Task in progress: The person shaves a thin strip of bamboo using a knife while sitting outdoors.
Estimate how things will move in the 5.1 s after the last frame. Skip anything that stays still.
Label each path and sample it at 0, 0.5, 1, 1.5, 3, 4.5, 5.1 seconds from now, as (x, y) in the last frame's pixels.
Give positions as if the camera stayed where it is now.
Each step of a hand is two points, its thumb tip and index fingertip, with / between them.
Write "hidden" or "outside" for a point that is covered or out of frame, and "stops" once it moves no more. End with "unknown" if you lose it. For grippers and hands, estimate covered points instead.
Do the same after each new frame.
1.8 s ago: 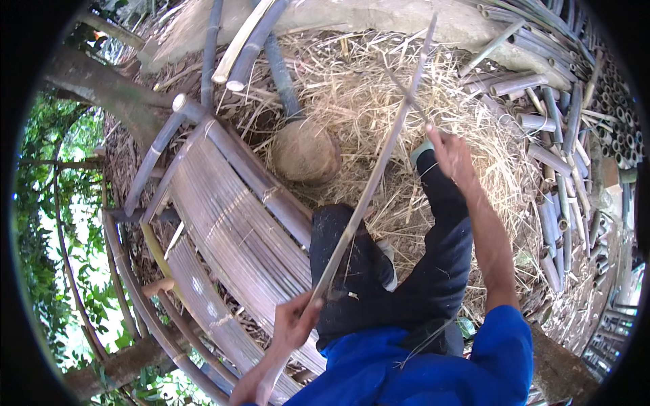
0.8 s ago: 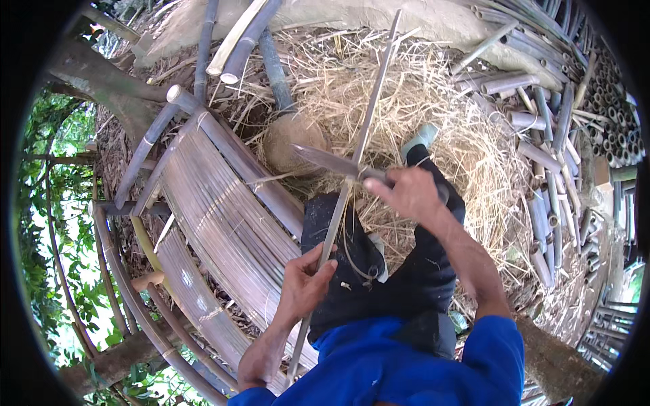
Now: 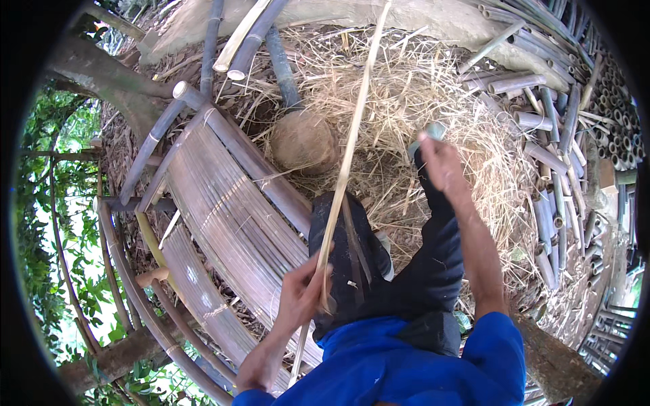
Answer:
large knife with dark handle: (411, 130) (355, 194) (453, 97) (407, 131) (424, 121) (322, 180) (304, 176)
thin shaved bamboo strip: (341, 185) (352, 192) (388, 220) (372, 210) (338, 218) (227, 200) (230, 194)
left hand: (328, 269)/(331, 250) (347, 243)/(353, 235) (337, 323)/(343, 308) (344, 275)/(352, 261) (257, 319)/(256, 303) (134, 352)/(150, 274) (111, 326)/(146, 268)
right hand: (420, 134)/(423, 157) (369, 213)/(396, 202) (469, 128)/(467, 109) (422, 156)/(429, 168) (405, 124)/(403, 140) (343, 199)/(355, 184) (315, 190)/(324, 177)

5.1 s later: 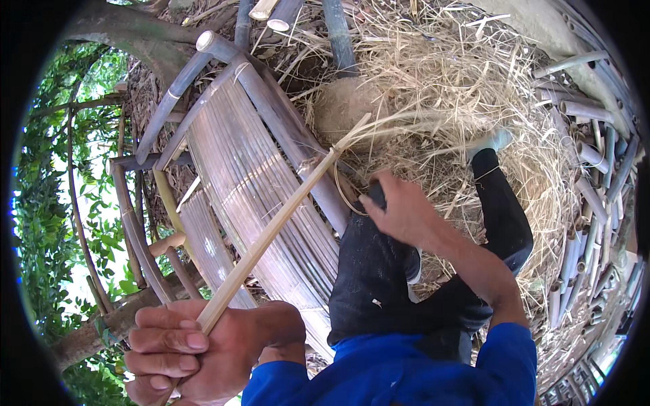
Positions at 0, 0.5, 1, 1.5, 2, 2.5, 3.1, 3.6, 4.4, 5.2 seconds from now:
large knife with dark handle: (355, 177) (394, 133) (371, 130) (319, 158) (357, 168) (381, 123) (306, 186) (344, 170) (390, 127) (325, 193)
thin shaved bamboo strip: (259, 247) (297, 219) (290, 208) (301, 222) (309, 211) (314, 210) (280, 217) (291, 216) (277, 202) (281, 221)
left hand: outside/(169, 382) outside (182, 400)/(209, 351) outside/(248, 372) outside/(243, 365) outside/(237, 398) (174, 381)/(208, 341) (187, 379)/(218, 342) (140, 348)/(170, 320) (196, 380)/(224, 344)
right hand: (366, 199)/(379, 182) (401, 151)/(407, 143) (394, 168)/(402, 152) (362, 199)/(375, 185) (378, 191)/(380, 171) (398, 146)/(403, 136) (359, 212)/(365, 194) (367, 199)/(371, 190) (402, 155)/(406, 144) (353, 214)/(357, 203)

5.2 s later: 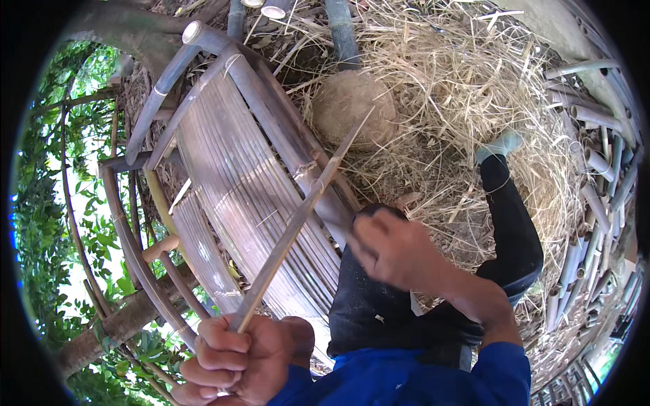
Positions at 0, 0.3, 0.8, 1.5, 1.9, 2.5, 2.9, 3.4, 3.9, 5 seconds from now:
large knife with dark handle: (327, 211) (349, 186) (351, 180) (398, 128) (301, 218) (380, 130) (364, 148) (400, 130) (316, 184) (468, 105)
thin shaved bamboo strip: (277, 256) (287, 254) (285, 251) (277, 252) (273, 254) (277, 254) (268, 246) (278, 245) (277, 252) (301, 267)
left hand: outside/(226, 394) outside/(234, 404) outside/(227, 398) outside/(207, 390) outside/(216, 394) outside/(210, 402) (187, 404)/(162, 400) outside/(191, 405) outside/(203, 402) (221, 337)/(225, 332)
right hand: (358, 235)/(363, 224) (375, 212)/(380, 199) (375, 202)/(385, 198) (412, 153)/(414, 144) (356, 235)/(367, 226) (401, 161)/(404, 153) (385, 172)/(389, 165) (409, 152)/(411, 145) (372, 195)/(378, 188) (437, 121)/(449, 122)

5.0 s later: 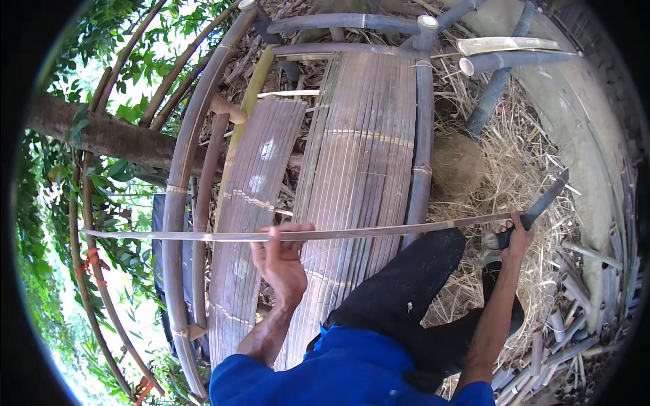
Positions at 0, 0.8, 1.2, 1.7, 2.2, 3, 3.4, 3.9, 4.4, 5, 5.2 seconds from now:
large knife with dark handle: (532, 212) (521, 201) (504, 203) (507, 206) (502, 205) (367, 224) (382, 267) (358, 278) stops
thin shaved bamboo strip: (300, 235) (319, 244) (291, 195) (312, 186) (311, 180) (316, 267) (332, 282) stops
left hand: (264, 226)/(275, 224) (302, 274)/(300, 266) (284, 212)/(283, 208) (310, 188)/(310, 190) (304, 174)/(299, 166) (298, 292)/(274, 290) (302, 293)/(276, 291) (292, 335)/(266, 343) (294, 375)/(280, 388) (284, 377)/(275, 385) (284, 377)/(274, 386)
right hand: (516, 207)/(519, 213) (503, 212)/(503, 215) (489, 212)/(490, 219) (490, 217)/(492, 223) (488, 215)/(488, 222) (387, 233)/(389, 215) (401, 263)/(385, 249) (315, 260)/(317, 251) (412, 133)/(411, 104) (292, 302)/(283, 291) (290, 301)/(283, 289)

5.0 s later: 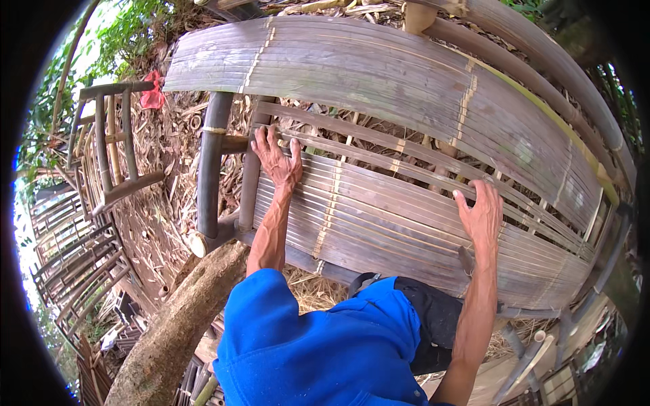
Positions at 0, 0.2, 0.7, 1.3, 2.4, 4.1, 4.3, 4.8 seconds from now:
thin shaved bamboo strip: (394, 168) (394, 168) (410, 186) (399, 169) (399, 169) hidden hidden hidden
loose brown bamboo slat: (400, 145) (400, 145) (400, 145) (400, 145) (413, 170) (499, 193) stops
left hand: (295, 141)/(273, 126) (294, 139)/(269, 124) (303, 144)/(287, 123) (302, 141)/(269, 122) (311, 143)/(294, 118) (497, 192)/(495, 175) (480, 182)/(468, 170) (466, 163)/(455, 158)
right hand: (460, 195)/(472, 184) (460, 192)/(474, 184) (486, 210)/(505, 219) (473, 186)/(485, 173) (489, 202)/(509, 206) (479, 287)/(502, 274) (482, 287)/(503, 275) (475, 288)/(495, 281)

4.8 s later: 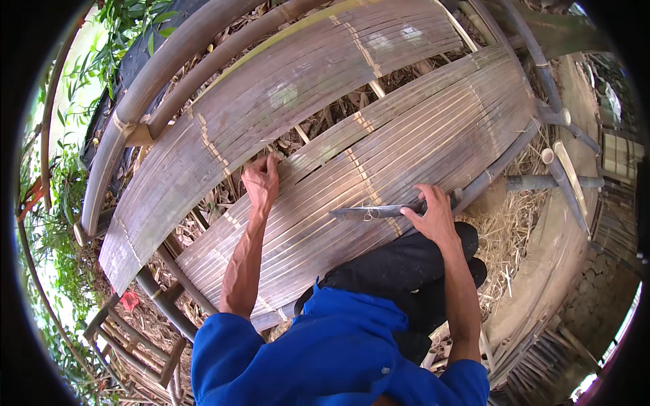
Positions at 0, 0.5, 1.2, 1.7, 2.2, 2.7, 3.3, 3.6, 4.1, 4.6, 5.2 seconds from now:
large knife with dark handle: (388, 211) (388, 211) (388, 211) (388, 211) (396, 211) (497, 228) (500, 230) (499, 222) (496, 214) (498, 222) (492, 220)
narrow gray-brown bamboo strip: hidden hidden hidden hidden hidden (243, 73) (223, 81) (211, 86) (212, 68) (240, 68) (251, 70)
left hand: (275, 154)/(271, 158) (285, 157)/(281, 158) (289, 268)/(292, 268) (300, 150)/(295, 150) (319, 149)/(307, 144) (279, 139)/(271, 131) (221, 82)/(216, 86) (215, 82)/(208, 86) (222, 72)/(210, 70) (244, 67)/(236, 55) (250, 67)/(242, 77)
right hand: (407, 211)/(418, 186) (406, 208)/(416, 188) (407, 212)/(416, 187) (408, 212)/(418, 193) (423, 219)/(427, 201) (499, 210)/(500, 203) (491, 228)/(489, 230) (487, 222)/(485, 223) (481, 216)/(480, 215) (484, 222)/(482, 222) (480, 221)/(478, 223)

